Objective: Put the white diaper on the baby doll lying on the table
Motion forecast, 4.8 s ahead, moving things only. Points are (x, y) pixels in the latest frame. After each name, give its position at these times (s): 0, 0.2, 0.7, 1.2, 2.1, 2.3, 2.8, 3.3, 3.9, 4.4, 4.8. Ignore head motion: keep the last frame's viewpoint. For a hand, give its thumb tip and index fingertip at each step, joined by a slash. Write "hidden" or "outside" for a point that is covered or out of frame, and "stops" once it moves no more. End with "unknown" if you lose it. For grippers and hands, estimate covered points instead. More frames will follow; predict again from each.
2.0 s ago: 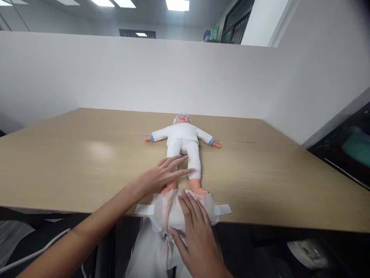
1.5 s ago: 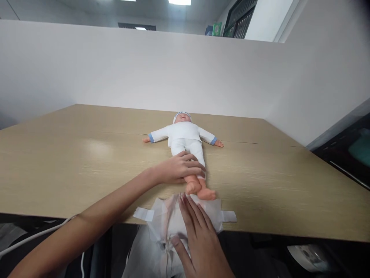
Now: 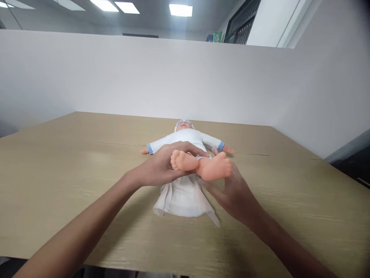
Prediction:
white diaper: (185, 193) (186, 202) (186, 202) (186, 202) (186, 159) (186, 156) (184, 157) (180, 156) (179, 157) (178, 163) (186, 165)
baby doll in white clothes: (186, 151) (190, 157) (185, 160) (186, 160) (182, 163) stops
left hand: (197, 171)/(207, 159) (192, 184)/(201, 172) (152, 207)/(171, 195) (160, 207)/(173, 201) (176, 142)/(174, 147) (178, 139)/(175, 144) (178, 141)/(176, 149) (175, 139)/(178, 146) (169, 146)/(168, 149) (171, 153)/(169, 157) (180, 140)/(181, 142)
right hand: (203, 181)/(210, 153) (206, 184)/(201, 159) (222, 199)/(207, 198) (226, 196)/(208, 199) (202, 147)/(199, 149) (198, 143)/(195, 148) (205, 147)/(203, 142) (188, 153)/(183, 141) (188, 152)/(183, 142) (191, 159)/(186, 146) (214, 165)/(215, 165)

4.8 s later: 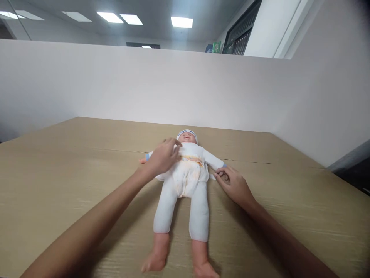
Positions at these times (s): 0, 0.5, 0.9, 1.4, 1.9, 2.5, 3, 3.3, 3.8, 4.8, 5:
left hand: (182, 148)/(182, 150) (202, 169)/(205, 165) (208, 176)/(204, 165) (208, 178)/(202, 156) (206, 177)/(203, 155) (205, 178)/(205, 151) (157, 173)/(153, 172) (156, 175)/(149, 178) (156, 162)/(151, 171) (177, 154)/(173, 165) (180, 159)/(172, 162)
right hand: (216, 174)/(217, 174) (213, 177)/(219, 177) (217, 174)/(221, 179) (207, 163)/(215, 171) (201, 168)/(201, 168) (203, 179)/(196, 163) (197, 173)/(194, 158) (167, 169)/(165, 154) (162, 174)/(167, 175) (177, 147)/(182, 153) (176, 155)/(185, 162)

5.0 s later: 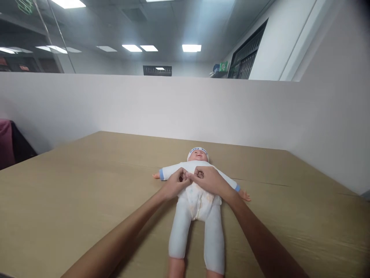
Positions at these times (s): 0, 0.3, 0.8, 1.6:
left hand: (195, 178)/(187, 179) (188, 176)/(187, 174) (185, 178)/(183, 174) (186, 188)/(196, 178)
right hand: (191, 173)/(200, 180) (193, 175)/(201, 180) (193, 177)/(201, 179) (218, 162)/(216, 159)

